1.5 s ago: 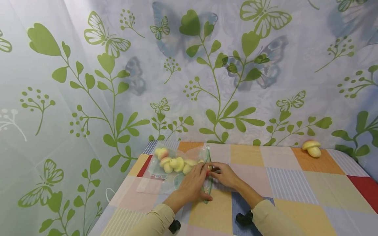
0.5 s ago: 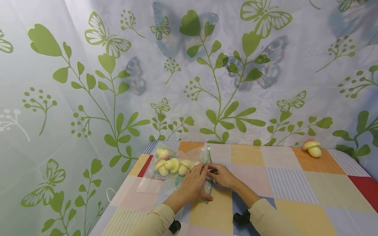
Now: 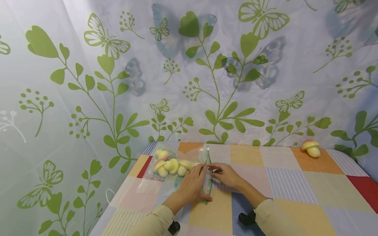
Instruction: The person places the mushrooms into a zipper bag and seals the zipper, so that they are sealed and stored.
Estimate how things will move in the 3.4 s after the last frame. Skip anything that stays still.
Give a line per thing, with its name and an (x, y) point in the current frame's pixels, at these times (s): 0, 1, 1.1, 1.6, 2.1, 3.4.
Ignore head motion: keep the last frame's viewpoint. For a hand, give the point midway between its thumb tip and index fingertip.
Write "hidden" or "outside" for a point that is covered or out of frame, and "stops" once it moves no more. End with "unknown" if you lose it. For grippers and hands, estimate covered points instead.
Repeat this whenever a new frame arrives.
right hand: (211, 170) (227, 166) (229, 166) (236, 166) (248, 165) (280, 156)

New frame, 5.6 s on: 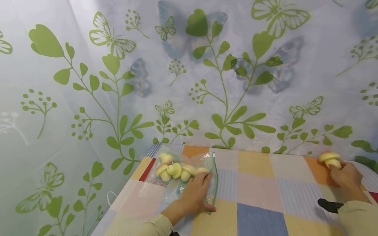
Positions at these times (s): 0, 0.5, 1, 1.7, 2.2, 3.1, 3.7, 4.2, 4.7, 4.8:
yellow mushroom with reddish cap: (330, 160) (329, 163) (320, 163) (305, 165) (285, 166) (250, 172) (232, 175) (220, 180) (214, 182) (214, 182)
right hand: (343, 165) (341, 167) (329, 167) (314, 169) (294, 170) (260, 174) (241, 177) (227, 180) (220, 181) (219, 182)

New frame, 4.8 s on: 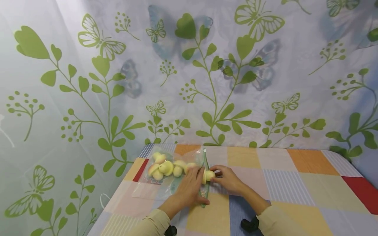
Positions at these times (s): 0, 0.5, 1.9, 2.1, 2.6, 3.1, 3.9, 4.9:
left hand: (210, 186) (210, 186) (210, 185) (211, 185) (211, 182) (207, 174) (208, 174) (207, 169)
right hand: (211, 176) (208, 177) (203, 176) (201, 177) (202, 177) (215, 174) (210, 160) (210, 161)

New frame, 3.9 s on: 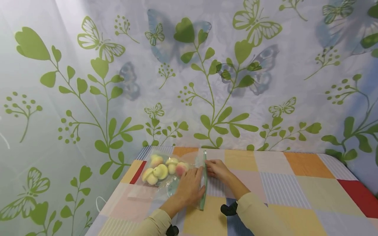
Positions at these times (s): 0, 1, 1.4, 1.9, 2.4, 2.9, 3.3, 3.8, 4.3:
left hand: (206, 177) (206, 172) (204, 162) (199, 151) (199, 154) stops
right hand: (208, 163) (208, 164) (208, 164) (207, 164) (207, 165) (207, 163) (206, 154) stops

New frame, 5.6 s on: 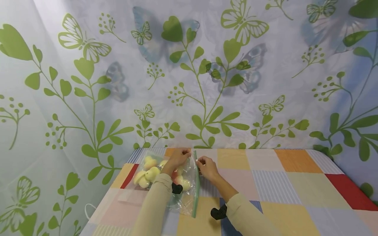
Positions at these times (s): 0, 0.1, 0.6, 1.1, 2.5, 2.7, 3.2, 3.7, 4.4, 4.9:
right hand: (199, 163) (199, 163) (199, 167) (199, 169) (200, 175) (200, 176) (200, 177) (200, 180) (201, 186) (201, 189)

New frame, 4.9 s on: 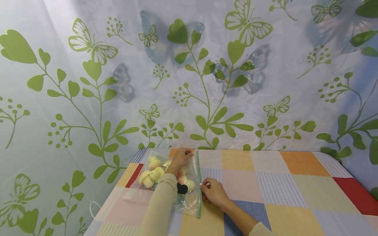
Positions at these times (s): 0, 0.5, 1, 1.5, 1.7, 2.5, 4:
right hand: (203, 189) (203, 191) (204, 193) (204, 197) (204, 200) (203, 205) unknown

